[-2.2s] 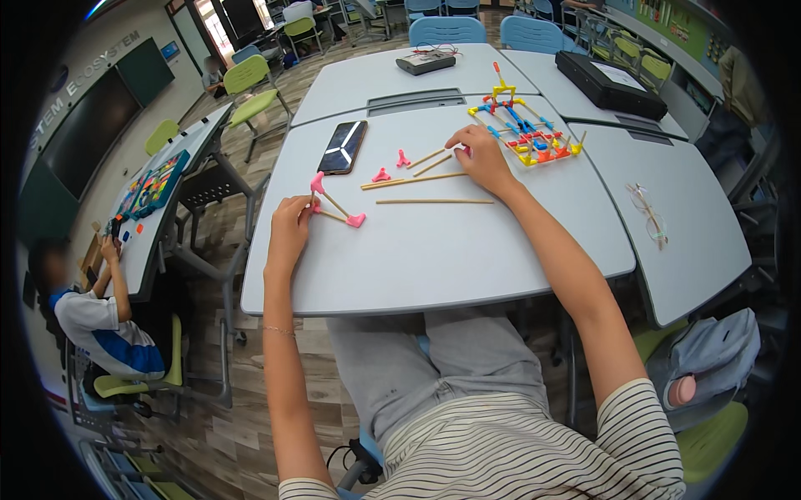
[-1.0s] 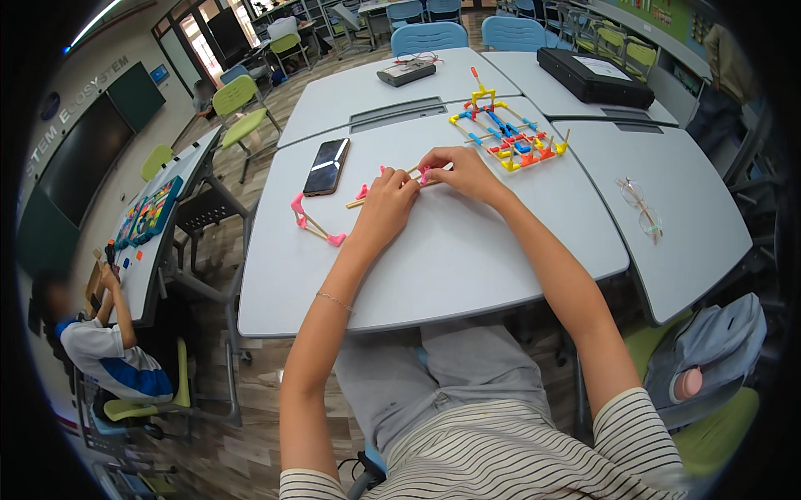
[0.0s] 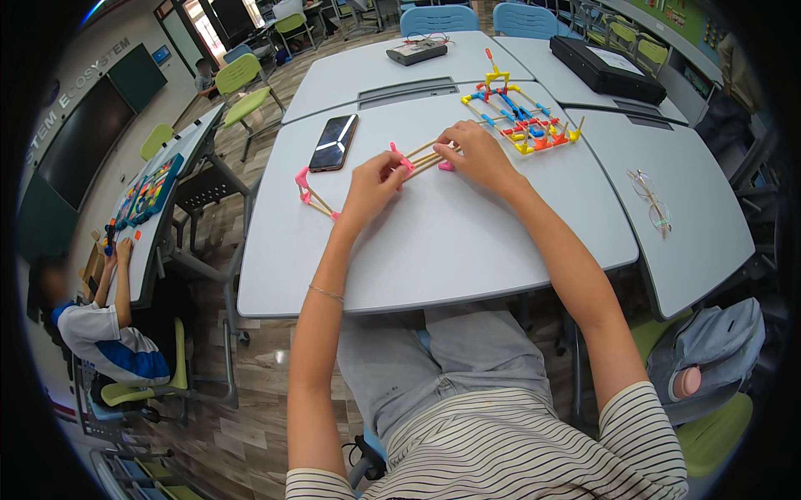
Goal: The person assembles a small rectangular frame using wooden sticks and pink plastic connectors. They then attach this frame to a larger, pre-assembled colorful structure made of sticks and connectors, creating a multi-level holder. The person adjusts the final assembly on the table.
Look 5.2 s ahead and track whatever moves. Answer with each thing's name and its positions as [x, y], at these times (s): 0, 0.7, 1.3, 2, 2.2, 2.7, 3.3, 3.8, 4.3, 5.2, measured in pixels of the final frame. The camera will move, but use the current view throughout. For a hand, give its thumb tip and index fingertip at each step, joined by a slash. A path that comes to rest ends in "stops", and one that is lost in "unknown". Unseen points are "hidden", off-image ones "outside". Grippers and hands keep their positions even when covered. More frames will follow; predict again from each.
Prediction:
pink three-way connector: [405, 164] [419, 190] [406, 166] [418, 192] [423, 194] [406, 187] [405, 189] [409, 190] [407, 196] [415, 192]
short wooden stick: [421, 149] [421, 149] [421, 149] [421, 149] [421, 149] [421, 149] [421, 149] [421, 149] [421, 149] [399, 159]
short wooden stick: [424, 157] [421, 167] [418, 137] [412, 152] [417, 152] [424, 178] [426, 190] [426, 189] [423, 197] [442, 192]
left hand: [404, 171]/[405, 168] [415, 187]/[418, 182] [411, 175]/[402, 167] [432, 210]/[418, 189] [430, 211]/[426, 187] [421, 197]/[411, 185] [421, 196]/[410, 189] [418, 197]/[412, 189] [418, 202]/[412, 196] [423, 199]/[418, 194]
right hand: [437, 149]/[442, 146] [425, 159]/[427, 160] [430, 141]/[432, 140] [425, 152]/[431, 149] [433, 155]/[438, 152] [441, 180]/[446, 175] [439, 188]/[437, 185] [439, 187]/[437, 183] [429, 198]/[434, 195] [418, 154]/[414, 144]

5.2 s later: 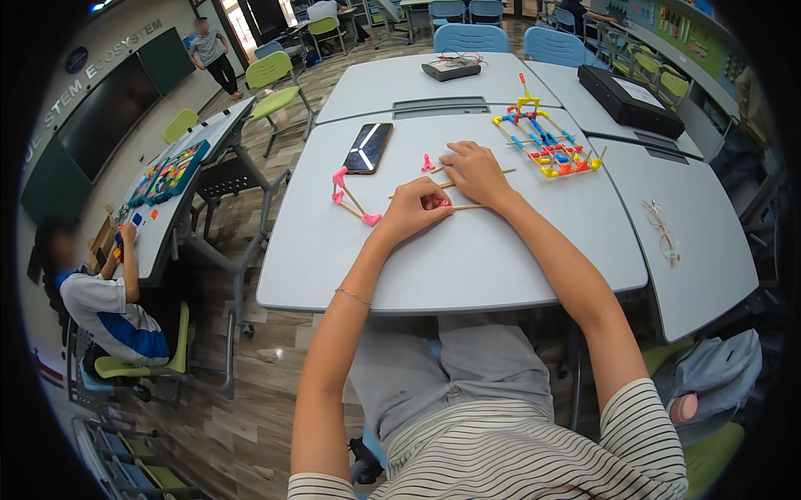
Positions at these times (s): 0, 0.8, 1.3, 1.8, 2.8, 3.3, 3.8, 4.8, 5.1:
short wooden stick: [437, 170] [455, 163] [461, 152] [462, 148] [458, 145] [460, 145] [467, 148] [472, 147] [464, 158]
right hand: [447, 168]/[443, 158] [463, 161]/[462, 161] [468, 152]/[468, 151] [467, 147]/[468, 146] [460, 148]/[462, 147] [460, 146]/[463, 144] [460, 147]/[462, 147] [461, 138]/[459, 149] [450, 150]/[454, 163]

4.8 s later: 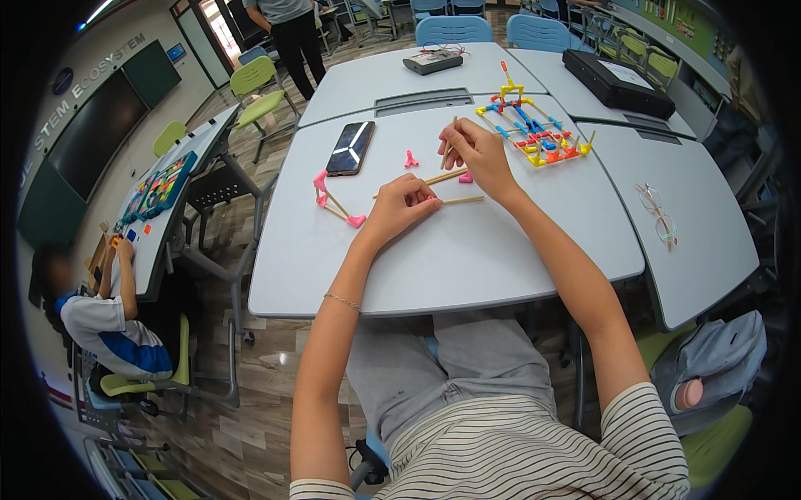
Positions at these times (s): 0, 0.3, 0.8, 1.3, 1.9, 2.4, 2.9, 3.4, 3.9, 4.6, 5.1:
short wooden stick: [449, 140] [441, 152] [435, 170] [439, 168] stops
right hand: [445, 130]/[443, 142] [433, 144]/[439, 157] [424, 175]/[441, 177] [429, 168]/[444, 173] [431, 168]/[443, 173] [431, 168]/[443, 173] [430, 172]/[442, 176] [430, 172]/[443, 177] [430, 175]/[443, 181] stops

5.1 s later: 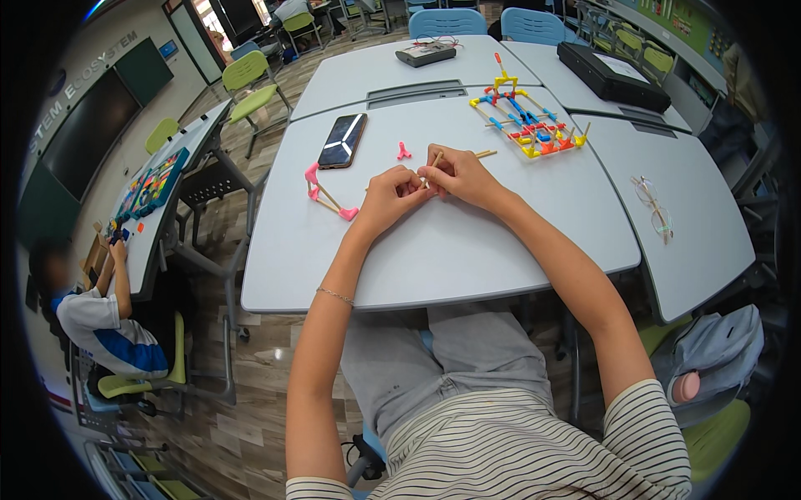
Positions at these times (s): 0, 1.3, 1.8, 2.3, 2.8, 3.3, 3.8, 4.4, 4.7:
pink three-way connector: hidden hidden [417, 188] hidden hidden hidden [380, 159] [389, 161] [392, 162]
short wooden stick: [433, 166] [434, 167] [433, 168] [433, 167] [432, 168] [408, 143] [355, 132] [363, 130] [372, 129]
short wooden stick: hidden [450, 188] [448, 188] [448, 188] [449, 188] [441, 166] [346, 150] [384, 141] [403, 151]
right hand: [420, 170]/[434, 176] [435, 139]/[436, 160] [435, 166]/[434, 160] [439, 170]/[434, 165] [447, 162]/[445, 160] [457, 131]/[456, 131] [476, 108]/[472, 112] [400, 183]/[395, 172] [393, 185]/[390, 178]

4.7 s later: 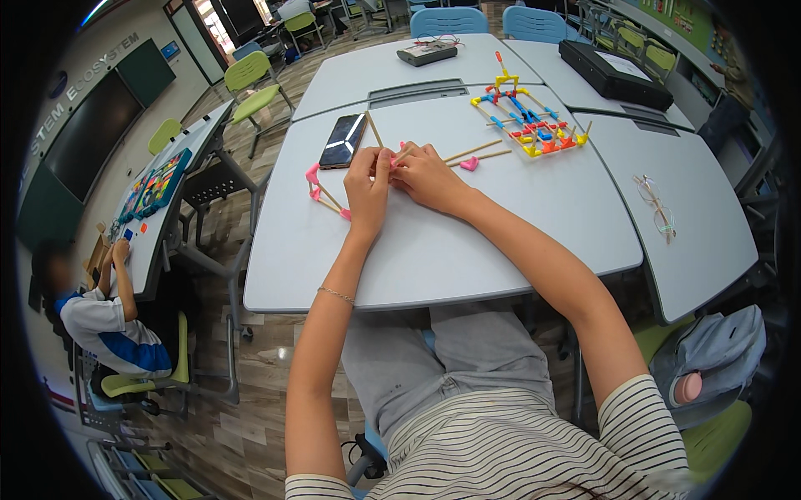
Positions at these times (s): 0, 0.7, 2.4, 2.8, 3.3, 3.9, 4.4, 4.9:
pink three-way connector: [394, 161] [420, 181] [413, 192] hidden hidden hidden [423, 191] [423, 190]
pink three-way connector: [403, 146] [403, 146] [403, 146] [403, 146] [401, 152] [430, 133] [469, 164] [469, 169]
pink three-way connector: [469, 164] [469, 164] [449, 172] [444, 160] [441, 161] stops
short wooden stick: [374, 129] [424, 147] [432, 167] [432, 160] stops
short wooden stick: [405, 151] [450, 177] [446, 193] [445, 182] stops
short wooden stick: hidden [469, 120] [462, 158] [455, 139] [413, 147] [448, 123] [477, 146] [480, 145]
left hand: [386, 150]/[391, 158] [421, 172]/[418, 173] [428, 185]/[422, 181] stops
right hand: [395, 184]/[392, 178] [476, 134]/[477, 131] [460, 173]/[462, 164] [449, 152]/[454, 145] [410, 154]/[405, 145] [430, 127]/[438, 134] [468, 152]/[478, 163] [466, 159]/[491, 166]

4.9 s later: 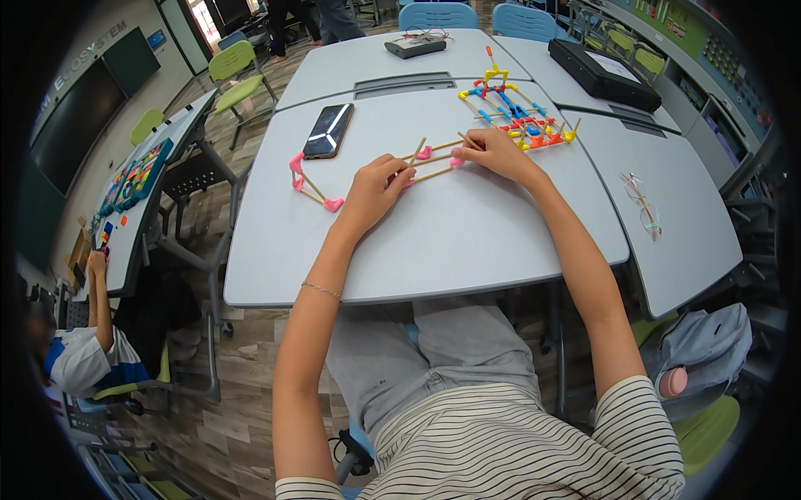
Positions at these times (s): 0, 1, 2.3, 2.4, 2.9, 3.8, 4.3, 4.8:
short wooden stick: [467, 139] [476, 149] [468, 153] [468, 153] [462, 156] [457, 159] [449, 144] [445, 148]
right hand: [452, 152]/[477, 159] [470, 171]/[474, 163] [462, 167]/[455, 156] [461, 168]/[454, 156] [456, 171]/[450, 162] [449, 177]/[448, 167] [449, 142]/[443, 142] [439, 144]/[432, 146]

